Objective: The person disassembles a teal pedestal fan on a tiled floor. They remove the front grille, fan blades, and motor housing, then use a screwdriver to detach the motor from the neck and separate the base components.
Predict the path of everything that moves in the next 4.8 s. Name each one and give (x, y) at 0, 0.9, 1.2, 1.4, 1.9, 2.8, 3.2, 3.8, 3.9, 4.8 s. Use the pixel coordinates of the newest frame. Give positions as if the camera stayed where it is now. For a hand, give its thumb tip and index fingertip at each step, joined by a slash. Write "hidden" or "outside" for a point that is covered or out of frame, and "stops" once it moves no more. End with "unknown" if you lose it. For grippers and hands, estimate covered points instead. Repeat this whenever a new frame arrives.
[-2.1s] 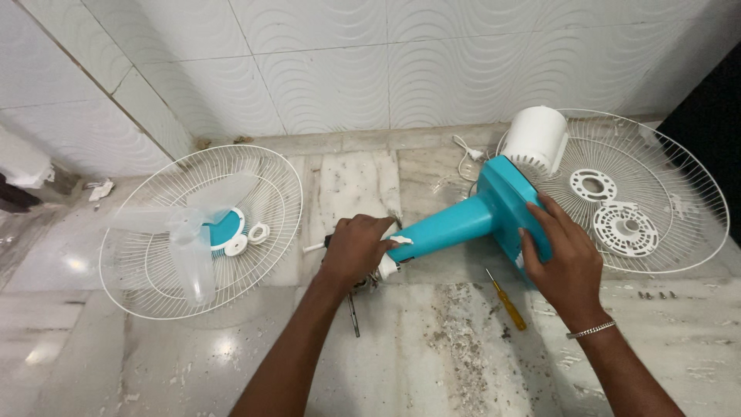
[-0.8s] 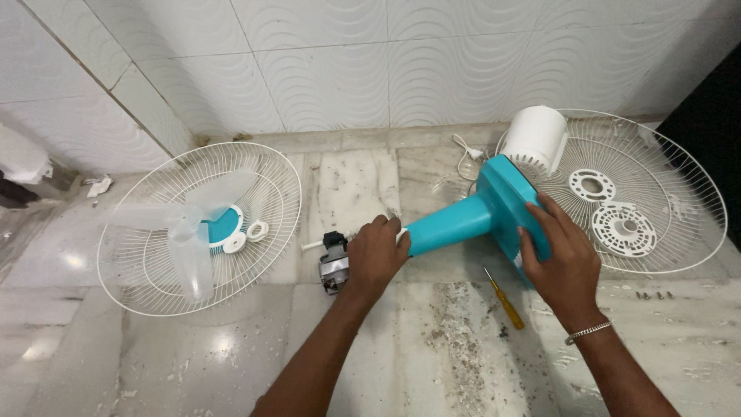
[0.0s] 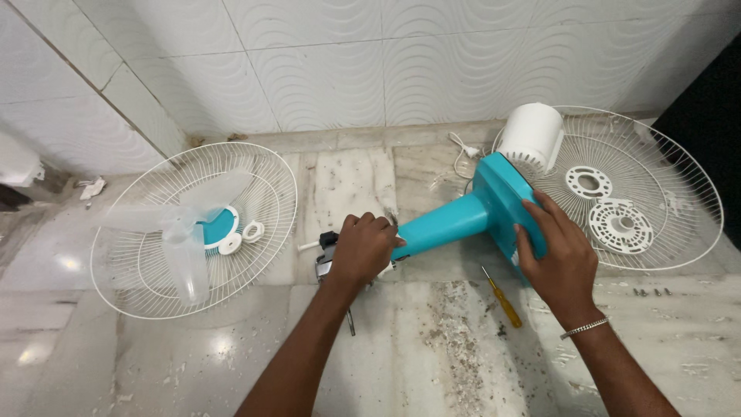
left hand: (400, 244)/(390, 241) (407, 246)/(389, 242) (386, 254)/(405, 228) (386, 253)/(402, 239) (404, 249)/(402, 216) (404, 242)/(394, 234) (393, 250)/(408, 234) (407, 248)/(405, 227) (405, 248)/(410, 227) (380, 252)/(408, 230)

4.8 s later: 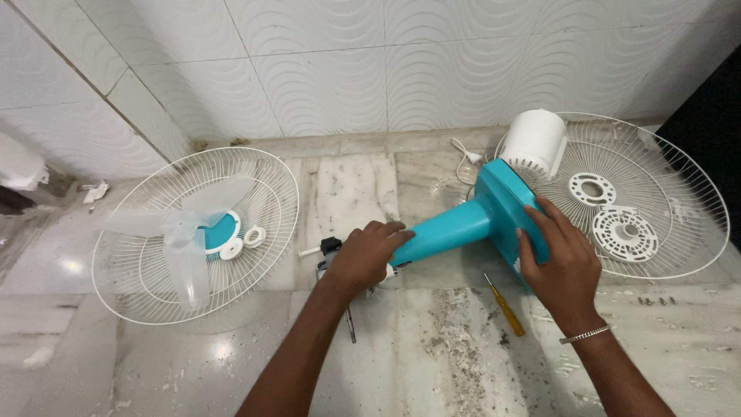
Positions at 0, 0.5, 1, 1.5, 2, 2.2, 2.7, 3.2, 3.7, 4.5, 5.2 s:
left hand: (382, 256)/(410, 234) (407, 251)/(391, 244) (404, 252)/(399, 242) (399, 236)/(390, 226) (400, 252)/(398, 242) (405, 249)/(394, 245) (399, 251)/(398, 241) (403, 247)/(385, 253) (399, 243)/(379, 251) (416, 255)/(393, 235) (405, 232)/(389, 230)

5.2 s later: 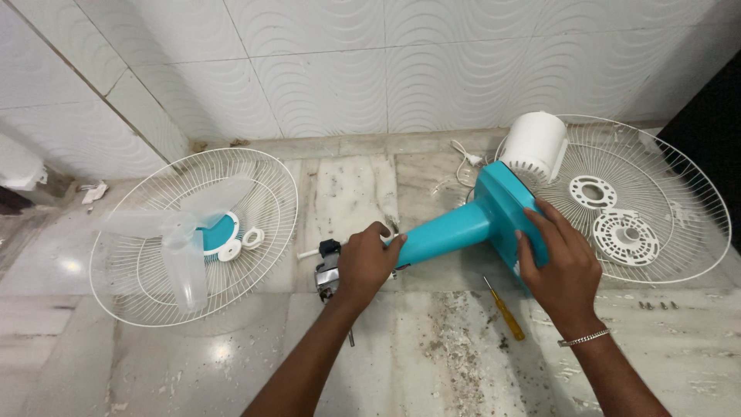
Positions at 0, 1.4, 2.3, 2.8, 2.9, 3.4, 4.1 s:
small white plastic knob: (389, 237) (401, 248) (395, 247) (395, 245) (396, 244) (401, 247) (400, 240)
left hand: (403, 236)/(387, 234) (403, 253)/(398, 246) (382, 236)/(382, 221) (378, 233)/(390, 212) (392, 243)/(403, 222) (405, 255)/(391, 246) (403, 248)/(398, 239)

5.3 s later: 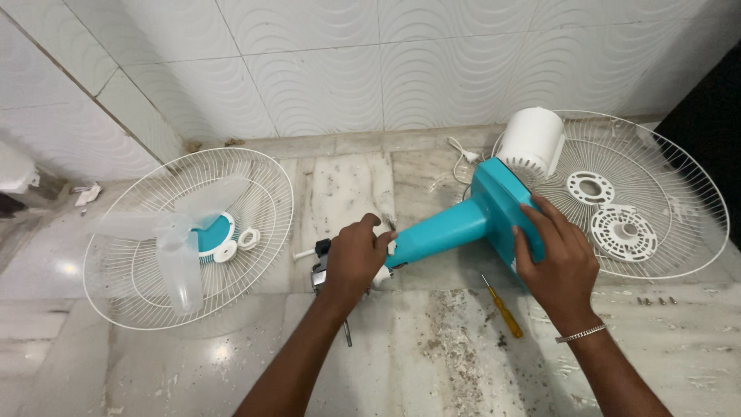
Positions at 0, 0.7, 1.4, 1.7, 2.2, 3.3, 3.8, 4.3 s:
small white plastic knob: (391, 244) (390, 240) (392, 245) (385, 224) (373, 241) (456, 282) (604, 258) (666, 304)
left hand: (390, 238)/(377, 230) (400, 253)/(387, 233) (397, 253)/(395, 241) (391, 230)/(383, 215) (376, 254)/(368, 230) (447, 270)/(452, 274) (407, 234)/(422, 241) (395, 217)/(410, 226)
right hand: (517, 229)/(524, 207) (518, 228)/(525, 208) (518, 229)/(525, 208) (517, 231)/(524, 210) (523, 251)/(528, 227) (461, 297)/(461, 272) (588, 268)/(606, 245) (661, 313)/(670, 304)

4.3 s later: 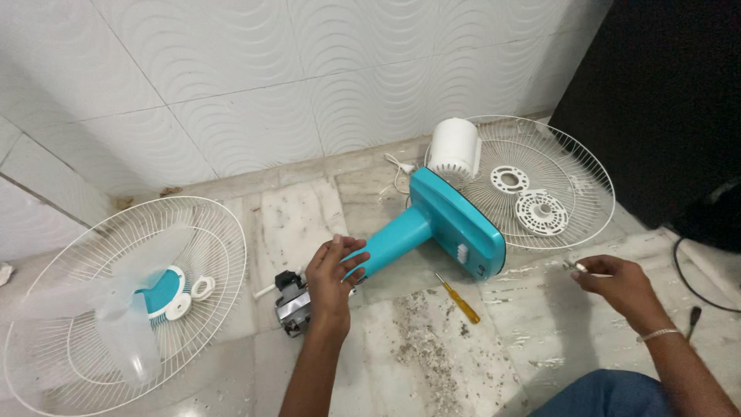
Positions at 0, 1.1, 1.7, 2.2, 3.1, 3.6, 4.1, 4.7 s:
small white plastic knob: (580, 268) hidden (563, 278) stops
right hand: (577, 276)/(583, 266) (549, 285)/(579, 286) (545, 282)/(575, 282) (583, 272)/(586, 268) (578, 269)/(583, 267) (576, 270)/(582, 264) (577, 270)/(582, 265) (592, 248)/(596, 248)

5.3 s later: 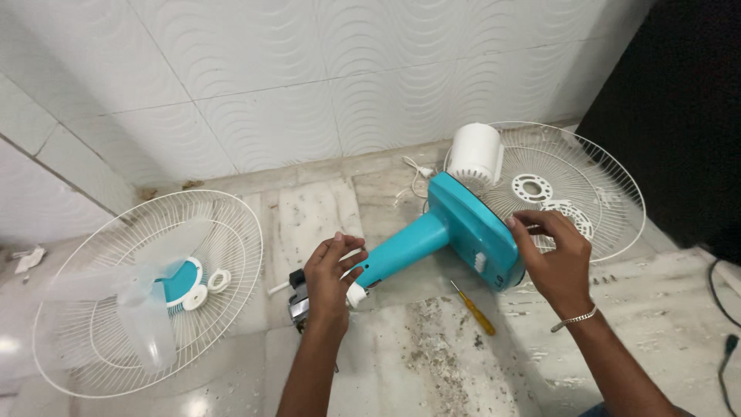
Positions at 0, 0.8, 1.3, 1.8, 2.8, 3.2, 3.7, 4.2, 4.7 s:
teal fan stand with motor: (428, 234) (418, 239) (423, 237) (428, 237) (418, 219) (419, 220) (418, 224) (424, 226) (426, 226)
yellow-handled screwdriver: (475, 309) (475, 309) (475, 309) (464, 304) (467, 267) (441, 281) (415, 272) (402, 281) (400, 287)
left hand: (337, 235)/(352, 241) (336, 253)/(329, 249) (364, 300)/(341, 263) (363, 311)/(344, 271) (377, 303)/(346, 278) (369, 318)/(349, 270) (366, 322)/(355, 270) (365, 328)/(352, 273) (368, 329)/(351, 273)
right hand: (511, 223)/(516, 215) (465, 261)/(471, 222) (459, 306)/(460, 292) (468, 319)/(468, 309) (467, 284)/(462, 264) (440, 297)/(437, 280) (413, 279)/(414, 266) (400, 294)/(403, 279) (393, 302)/(398, 285)

